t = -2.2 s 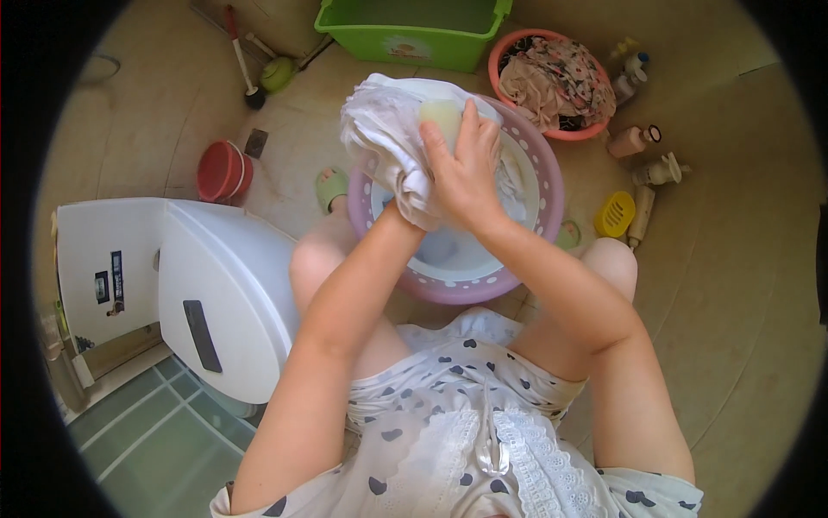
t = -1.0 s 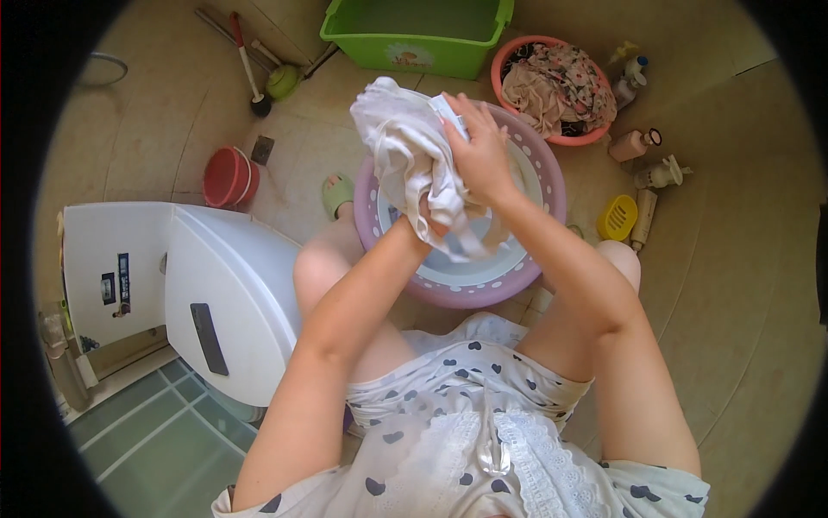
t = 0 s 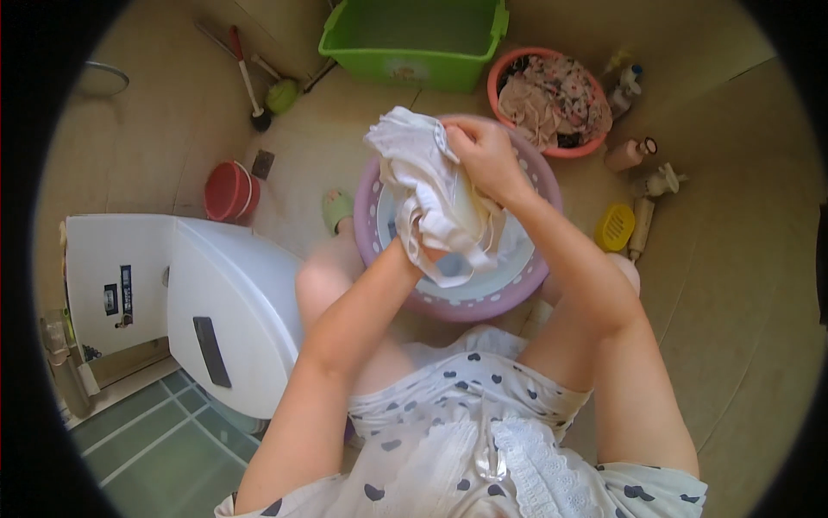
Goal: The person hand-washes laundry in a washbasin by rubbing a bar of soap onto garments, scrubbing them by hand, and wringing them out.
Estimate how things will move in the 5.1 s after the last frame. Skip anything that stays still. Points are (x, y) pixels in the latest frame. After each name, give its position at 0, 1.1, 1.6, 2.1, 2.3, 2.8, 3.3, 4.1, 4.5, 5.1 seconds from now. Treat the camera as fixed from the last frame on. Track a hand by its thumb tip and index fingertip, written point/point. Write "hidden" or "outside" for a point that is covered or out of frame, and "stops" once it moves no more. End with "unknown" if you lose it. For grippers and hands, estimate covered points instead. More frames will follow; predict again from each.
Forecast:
white bra-like garment: (432, 184) (428, 171) (431, 174) (399, 140) (434, 139) (419, 133) (447, 141) (418, 128) (475, 187) (450, 164)
pale yellow soap bar: (481, 207) hidden (455, 174) (429, 155) (444, 153) (485, 147) (485, 147) (437, 138) (476, 109) (487, 133)
left hand: (485, 196)/(476, 161) (490, 190)/(481, 159) (468, 197)/(469, 165) (400, 144)/(422, 135) (418, 139)/(408, 131) (401, 135)/(419, 122) (445, 146)/(451, 131) (410, 146)/(440, 132) (450, 155)/(464, 147) (423, 145)/(423, 144)
right hand: (456, 132)/(444, 130) (452, 145)/(439, 129) (497, 123)/(495, 119) (432, 156)/(428, 150) (450, 147)/(426, 152) (477, 163)/(452, 151) (461, 167)/(448, 165) (416, 150)/(449, 129) (456, 117)/(461, 118) (463, 152)/(452, 135)

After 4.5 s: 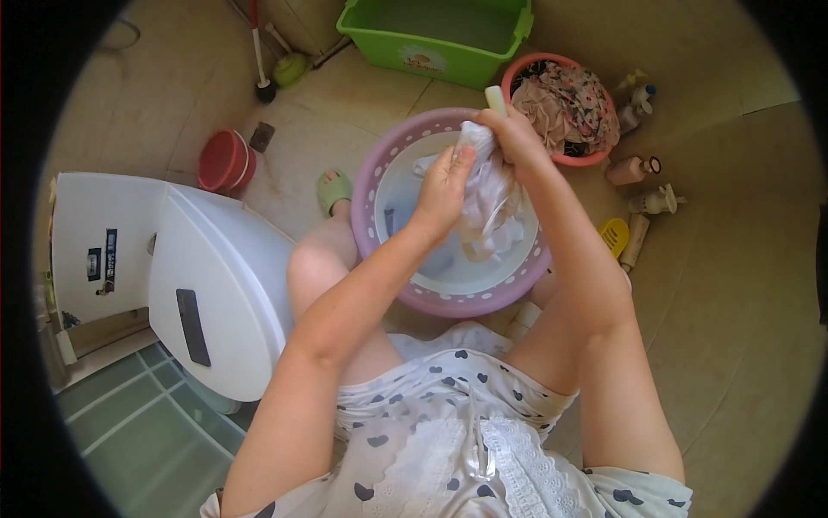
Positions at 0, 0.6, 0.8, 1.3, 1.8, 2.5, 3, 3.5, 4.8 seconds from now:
white bra-like garment: (486, 184) (466, 157) (442, 155) (454, 202) (456, 237) (454, 180) (478, 208) (441, 154) (445, 165)
pale yellow soap bar: (497, 106) (510, 132) (473, 151) (458, 139) (446, 172) (485, 153) (504, 132) (474, 170) (603, 244)
left hand: (468, 148)/(480, 142) (440, 135)/(438, 134) (426, 132)/(459, 147) (450, 153)/(473, 150) (440, 158)/(474, 159) (444, 135)/(466, 147) (466, 164)/(490, 167) (419, 139)/(444, 140) (416, 157)/(433, 157)
right hand: (476, 111)/(479, 113) (484, 147)/(473, 127) (454, 172)/(458, 150) (429, 149)/(469, 130) (422, 176)/(461, 144) (460, 155)/(454, 152) (472, 131)/(490, 129) (445, 155)/(463, 156) (595, 248)/(596, 247)

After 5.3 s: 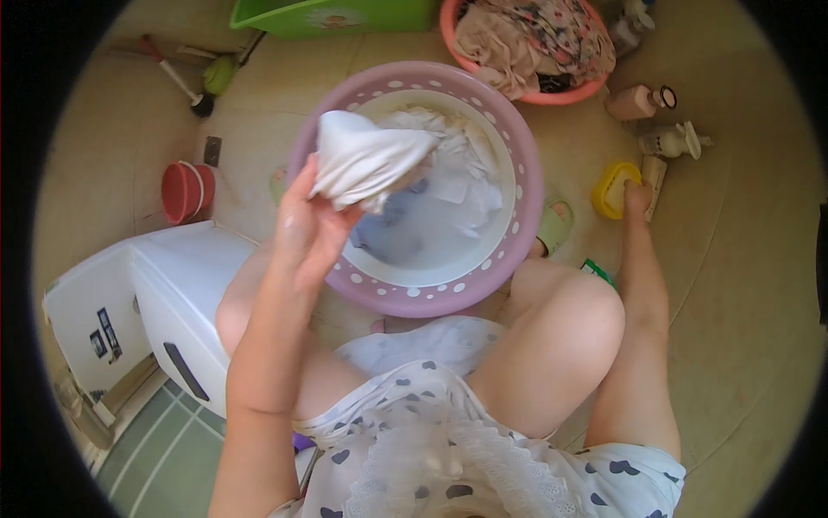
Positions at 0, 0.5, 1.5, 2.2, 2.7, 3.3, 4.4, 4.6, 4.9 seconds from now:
white bra-like garment: (366, 158) (356, 175) (336, 153) (338, 148) (327, 159) (344, 172) (375, 165) (361, 180) (359, 177)
left hand: (314, 156)/(342, 146) (288, 147)/(330, 131) (288, 130)/(350, 113) (336, 151)/(378, 133) (284, 144)/(360, 134) (325, 147)/(375, 142) (374, 160)/(402, 163) (368, 167)/(398, 163) (359, 166)/(395, 171)
right hand: (626, 184)/(642, 185) (406, 190)/(385, 137) (338, 180)/(369, 159) (359, 151)/(373, 108) (312, 188)/(327, 150) (348, 200)/(355, 151) (371, 190)/(384, 179) (376, 159)/(378, 148) (351, 219)/(361, 206)

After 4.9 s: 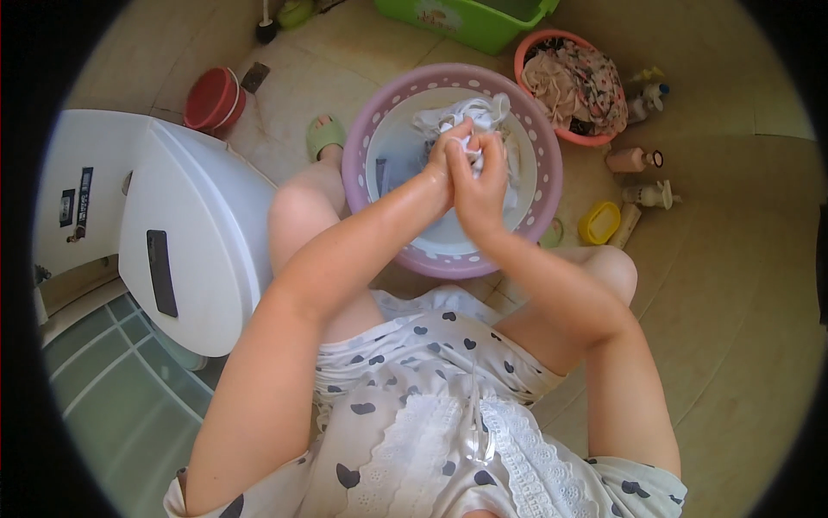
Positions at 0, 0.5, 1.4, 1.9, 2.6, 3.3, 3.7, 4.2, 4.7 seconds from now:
white bra-like garment: (474, 127) (472, 128) (463, 137) (474, 147) (476, 142) (479, 118) (491, 132) (484, 147) (486, 152)
left hand: (467, 122)/(495, 135) (480, 130)/(499, 139) (454, 102)/(483, 118) (463, 113)/(487, 126) (479, 122)/(488, 128) (475, 99)/(494, 101) (483, 114)/(490, 112) (491, 142)/(497, 136) (462, 84)/(505, 120)
right hand: (463, 151)/(473, 146) (499, 117)/(506, 117) (437, 166)/(449, 164) (459, 158)/(455, 150) (496, 111)/(499, 127) (466, 134)/(483, 112) (488, 133)/(463, 137) (511, 99)/(487, 105) (509, 97)/(504, 103)

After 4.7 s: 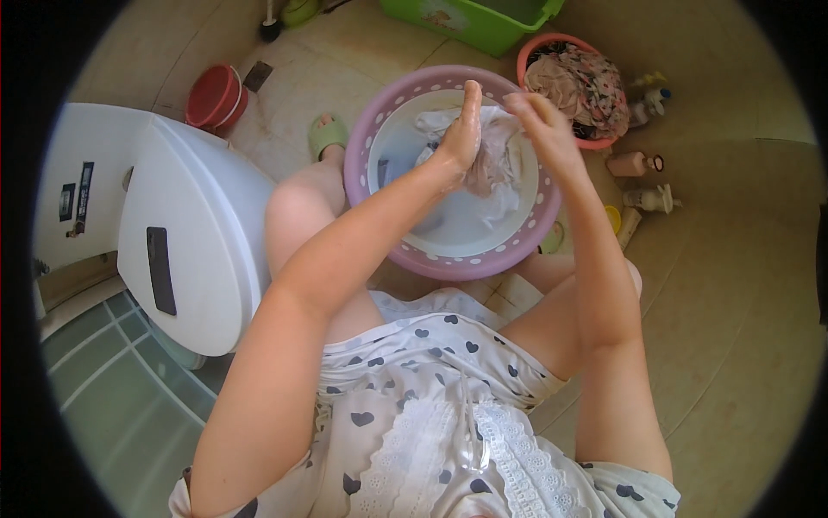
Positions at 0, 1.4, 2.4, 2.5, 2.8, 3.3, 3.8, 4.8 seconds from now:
white bra-like garment: (492, 153) (489, 127) (480, 140) (481, 140) (473, 151) (477, 135) (490, 132) (493, 111)
left hand: (469, 84)/(511, 122) (465, 120)/(498, 126) (464, 111)/(496, 119) (467, 110)/(496, 118) (463, 104)/(481, 116) (458, 104)/(481, 112) (465, 157)/(447, 158) (470, 115)/(468, 105)
right hand: (516, 98)/(510, 105) (465, 139)/(480, 118) (500, 111)/(503, 108) (506, 107)/(506, 107) (502, 106)/(487, 117) (489, 157)/(503, 137) (521, 127)/(510, 115) (509, 115)/(505, 111)

